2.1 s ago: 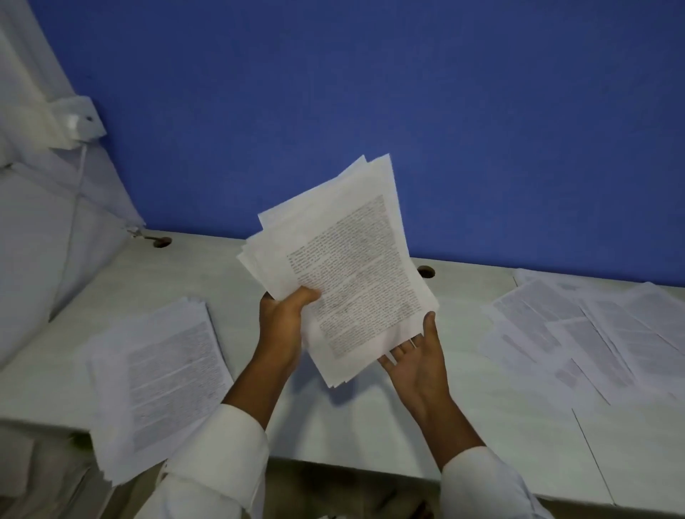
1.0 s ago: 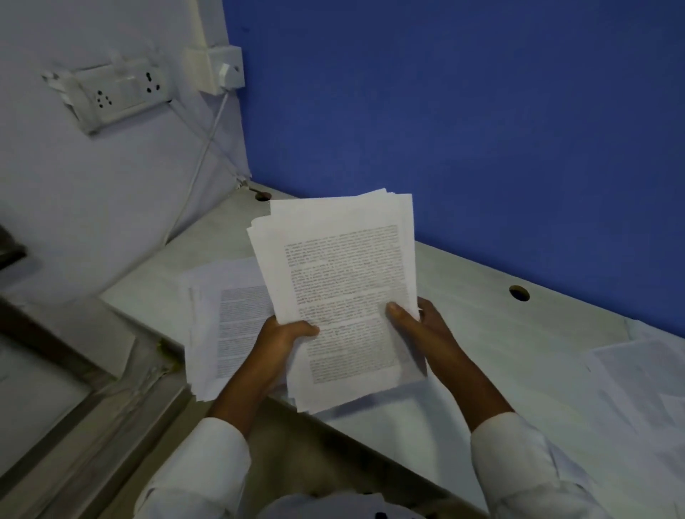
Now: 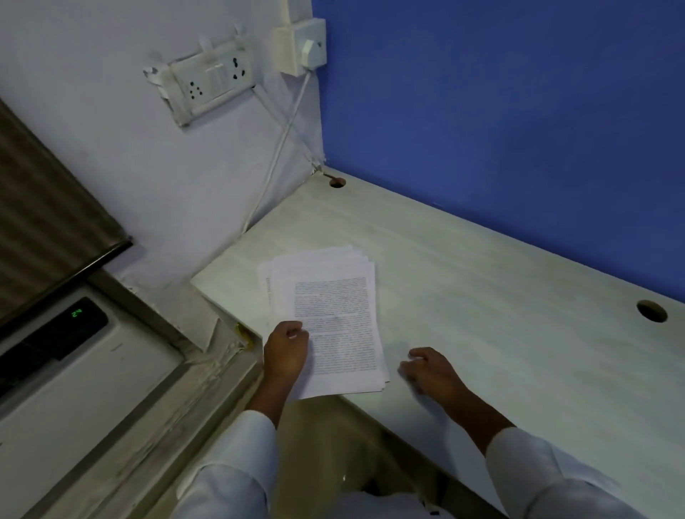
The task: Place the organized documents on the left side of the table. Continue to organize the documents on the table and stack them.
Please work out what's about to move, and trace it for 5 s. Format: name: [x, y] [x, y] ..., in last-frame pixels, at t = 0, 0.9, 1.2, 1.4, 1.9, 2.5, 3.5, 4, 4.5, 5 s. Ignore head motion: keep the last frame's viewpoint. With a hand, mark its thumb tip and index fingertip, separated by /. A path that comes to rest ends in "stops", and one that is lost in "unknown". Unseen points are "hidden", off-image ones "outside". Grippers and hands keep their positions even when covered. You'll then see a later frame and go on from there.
left hand: [304, 331]/[303, 323] [602, 420]/[612, 418] [672, 454]/outside outside outside outside outside outside outside outside
right hand: [401, 367]/[408, 355] outside outside outside outside outside outside outside outside outside

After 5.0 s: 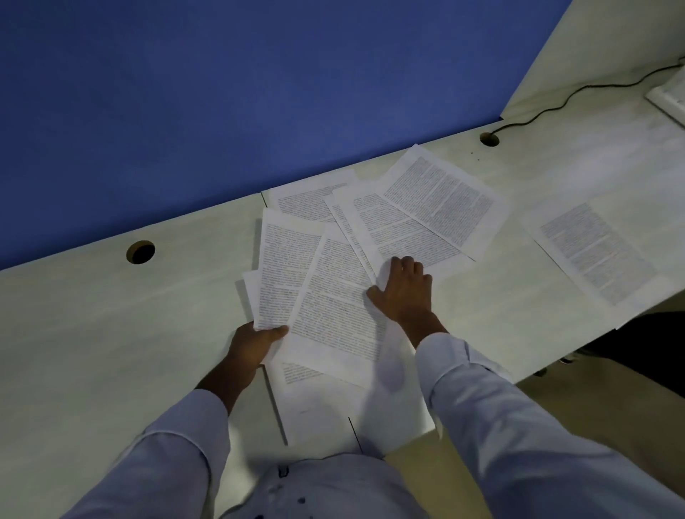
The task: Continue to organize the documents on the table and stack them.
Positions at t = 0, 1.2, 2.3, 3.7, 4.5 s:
sheaf of printed papers: [326, 305] [325, 319] [246, 363] outside outside
left hand: [288, 329]/[281, 319] [288, 352]/[279, 336] [217, 384]/[220, 350] outside outside
right hand: [373, 290]/[396, 270] [374, 321]/[385, 333] [269, 343]/[267, 319] [26, 363]/[68, 347] outside

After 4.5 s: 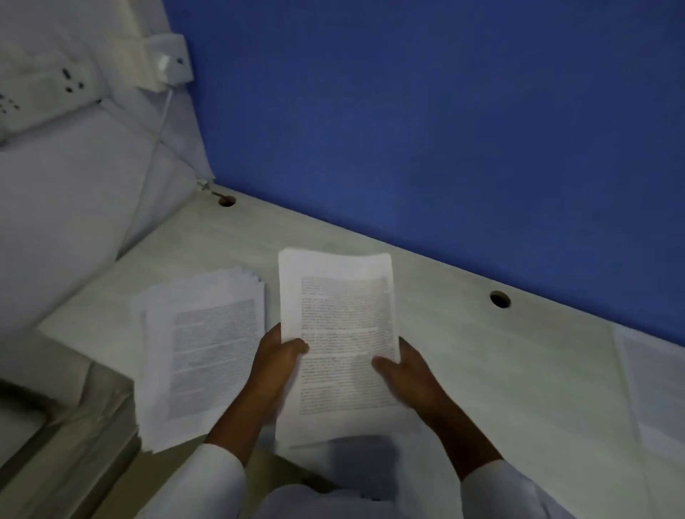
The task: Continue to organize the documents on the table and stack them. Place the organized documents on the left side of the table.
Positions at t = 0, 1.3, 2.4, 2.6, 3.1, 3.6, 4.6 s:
sheaf of printed papers: [340, 345] [198, 362] hidden hidden hidden hidden hidden
sheaf of printed papers: [655, 391] [655, 391] [655, 391] [655, 391] [657, 426] [626, 427] [603, 438]
left hand: [309, 350]/[314, 323] [295, 348]/[300, 341] [589, 444]/[596, 441] [631, 461]/[632, 458] [669, 448]/[648, 419] outside/[660, 426] [673, 444]/[642, 408]
right hand: [374, 359]/[368, 338] [378, 405]/[385, 395] outside outside outside outside outside

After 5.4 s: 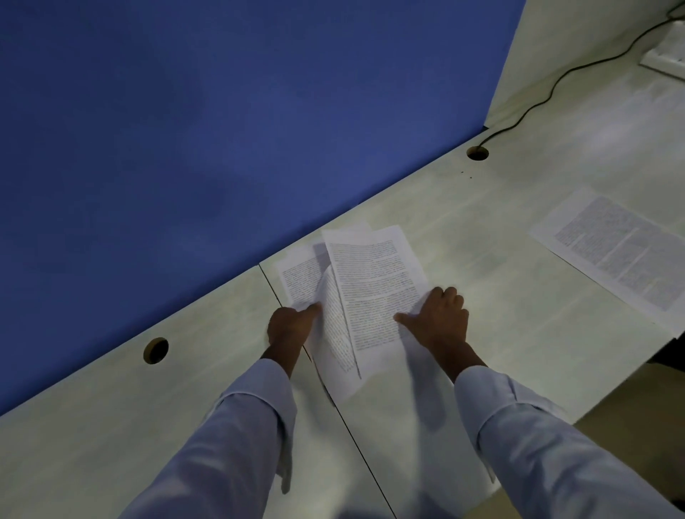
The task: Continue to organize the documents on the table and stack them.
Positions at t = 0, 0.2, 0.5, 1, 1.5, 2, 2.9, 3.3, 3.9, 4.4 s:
sheaf of printed papers: [359, 303] [358, 299] [361, 298] [365, 299] [373, 296] [378, 318] [431, 429] [435, 436] [447, 403] [456, 416]
left hand: [322, 304]/[302, 318] [312, 285]/[302, 312] [315, 285]/[288, 306] [325, 265]/[317, 292] [356, 261]/[338, 286] [381, 299]/[363, 300] [371, 386]/[366, 386] [389, 389]/[377, 409] [372, 372]/[370, 377] [423, 405]/[407, 369]
right hand: [395, 313]/[435, 297] [391, 311]/[431, 294] [393, 311]/[433, 292] [393, 310]/[434, 289] [398, 302]/[436, 288] [407, 323]/[435, 310] [491, 515]/[519, 516] [474, 513]/[473, 508] [525, 479]/[511, 486] [512, 483]/[526, 506]

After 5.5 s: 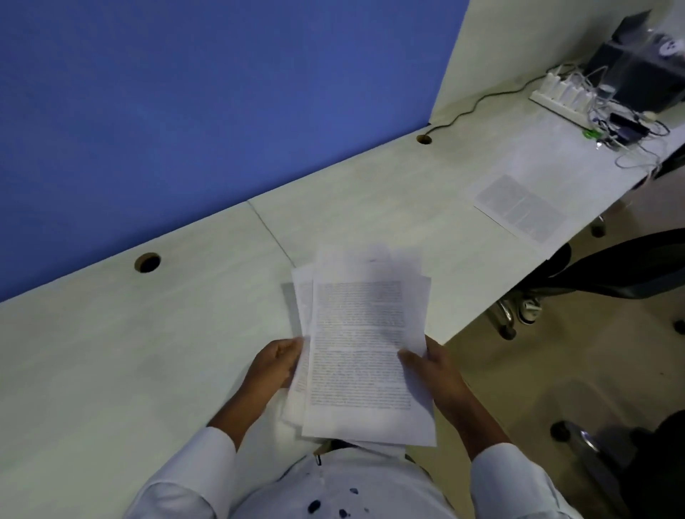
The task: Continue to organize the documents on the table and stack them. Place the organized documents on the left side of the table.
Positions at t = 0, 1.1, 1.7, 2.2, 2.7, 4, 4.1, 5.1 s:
sheaf of printed papers: [362, 348] [206, 412] outside [101, 353] [64, 477] outside outside hidden
left hand: [304, 338]/[307, 348] [167, 421]/[168, 391] [9, 392]/outside [92, 419]/[53, 400] outside/[25, 505] outside outside outside
right hand: [400, 357]/[394, 341] [224, 379]/[228, 353] [267, 306]/[241, 329] [229, 325]/[204, 341] [169, 371]/[161, 383] outside outside outside

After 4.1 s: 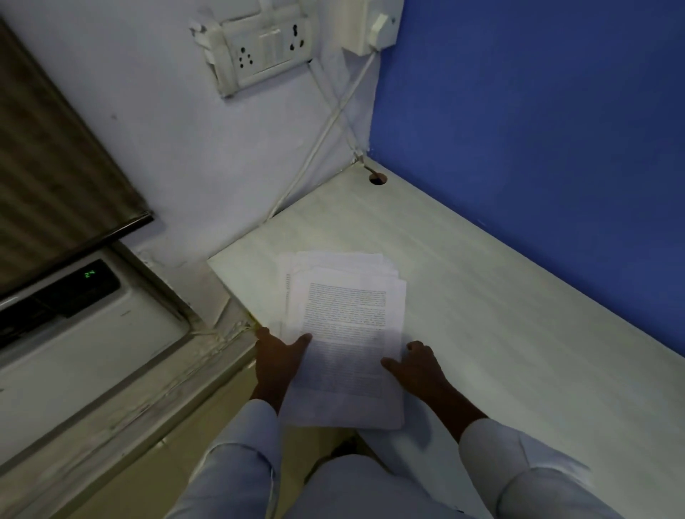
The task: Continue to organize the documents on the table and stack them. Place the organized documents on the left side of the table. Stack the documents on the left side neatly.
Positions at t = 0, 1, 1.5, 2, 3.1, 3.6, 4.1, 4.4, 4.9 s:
thick stack of printed papers: [342, 337] [340, 341] [655, 479] outside hidden hidden hidden hidden hidden
left hand: [312, 335]/[269, 333] [312, 342]/[312, 328] [497, 353]/[503, 365] outside outside outside outside outside outside
right hand: [381, 358]/[407, 347] [377, 357]/[383, 349] [656, 432]/[579, 393] outside outside outside outside outside outside

